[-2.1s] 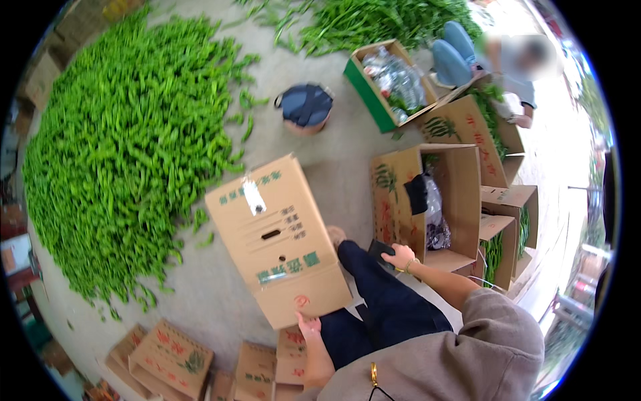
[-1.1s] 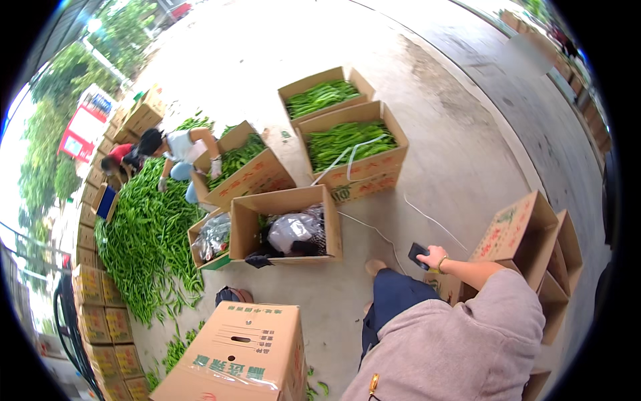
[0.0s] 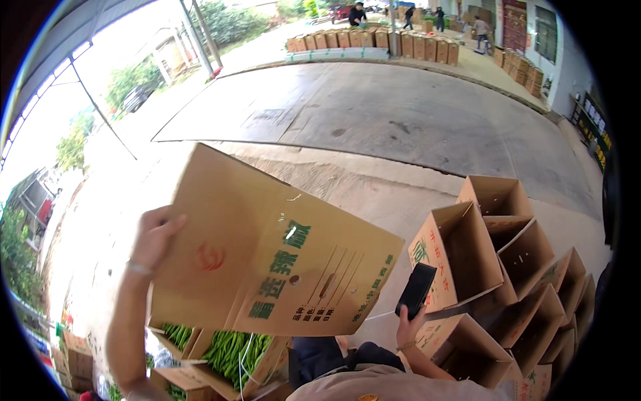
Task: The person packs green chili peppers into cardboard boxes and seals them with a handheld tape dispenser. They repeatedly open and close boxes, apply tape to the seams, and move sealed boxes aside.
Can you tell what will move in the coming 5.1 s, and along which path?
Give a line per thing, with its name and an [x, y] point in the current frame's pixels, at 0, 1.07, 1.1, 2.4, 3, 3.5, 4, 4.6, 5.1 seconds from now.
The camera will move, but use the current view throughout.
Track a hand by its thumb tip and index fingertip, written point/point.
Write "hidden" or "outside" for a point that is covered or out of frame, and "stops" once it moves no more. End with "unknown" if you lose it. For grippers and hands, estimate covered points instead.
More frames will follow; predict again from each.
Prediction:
empty printed cardboard box: [265, 256] [113, 226] [110, 229] [148, 275] stops
black tape dispenser with yellow tape: [416, 291] [173, 203] [173, 203] [262, 246] [280, 258] [243, 337] [299, 206] [218, 107] [227, 106]
white plastic strapping: [243, 361] [243, 361] [243, 361] [243, 361] [257, 385] [288, 339] [272, 251] [242, 137] [230, 131]
left hand: [186, 216]/[187, 224] [109, 209]/[109, 209] [109, 205]/[110, 205] [276, 255]/[291, 259] [295, 241]/[295, 246] [283, 317]/[260, 317] [319, 203]/[314, 206] [228, 134]/[224, 140] [236, 146]/[245, 140]
right hand: [404, 306]/[414, 303] [202, 207]/[207, 206] [201, 205]/[206, 203] [249, 263]/[245, 278] [244, 375]/[230, 385] [251, 306]/[253, 307] [243, 278]/[249, 282] [259, 138]/[261, 137] [222, 112]/[226, 112]

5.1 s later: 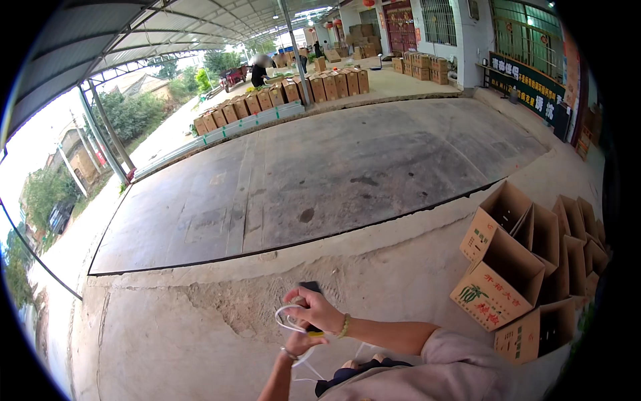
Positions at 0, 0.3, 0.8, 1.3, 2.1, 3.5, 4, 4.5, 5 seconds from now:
black tape dispenser with yellow tape: [311, 306] [386, 316] [368, 331] [338, 354] [274, 382] outside outside outside hidden
white plastic strapping: [292, 319] [366, 276] [392, 291] [349, 331] [351, 345] outside outside outside outside
left hand: [326, 340]/[321, 320] [379, 324]/[375, 335] [359, 334]/[360, 346] [332, 345]/[334, 353] [291, 381]/[287, 379] outside outside outside outside
right hand: [287, 312]/[287, 304] [376, 234]/[375, 219] [423, 252]/[433, 237] [340, 348]/[325, 339] [364, 332]/[370, 330] outside outside outside outside

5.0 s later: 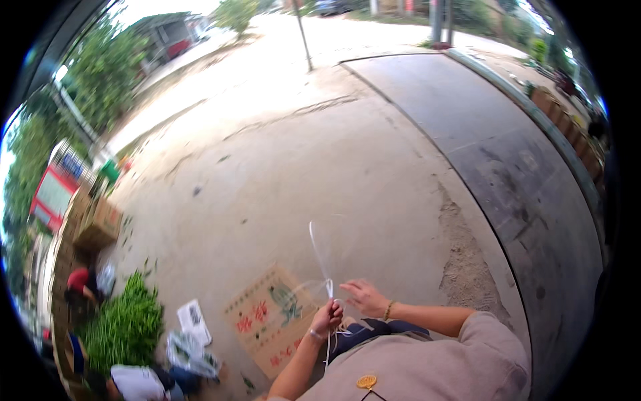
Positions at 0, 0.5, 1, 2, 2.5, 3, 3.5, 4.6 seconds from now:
white plastic strapping: [327, 286] [373, 242] [446, 198] [397, 108] [418, 89] [439, 97] [421, 65] hidden
left hand: [331, 297]/[334, 308] [359, 255]/[362, 262] [434, 189]/[432, 193] [405, 110]/[403, 114] [408, 91]/[410, 92] [431, 95]/[431, 93] [420, 70]/[421, 71] [368, 107]/[367, 106]
right hand: [347, 300]/[342, 286] [369, 260]/[371, 256] [437, 193]/[439, 191] [410, 111]/[408, 116] [439, 94]/[441, 101] [450, 102]/[452, 107] [430, 67]/[431, 71] [419, 177]/[419, 180]

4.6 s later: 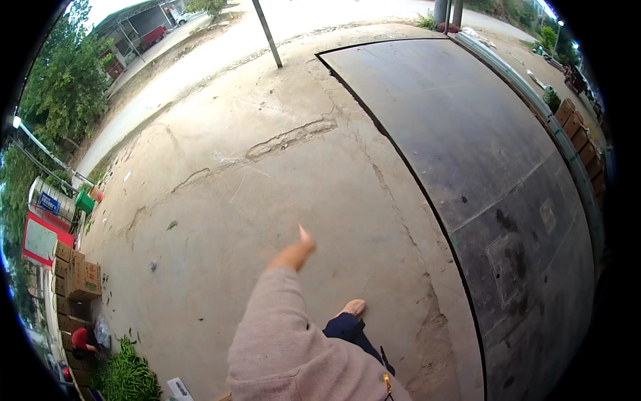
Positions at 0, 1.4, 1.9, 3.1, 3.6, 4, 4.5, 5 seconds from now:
right hand: [392, 390]/[394, 386] outside outside unknown

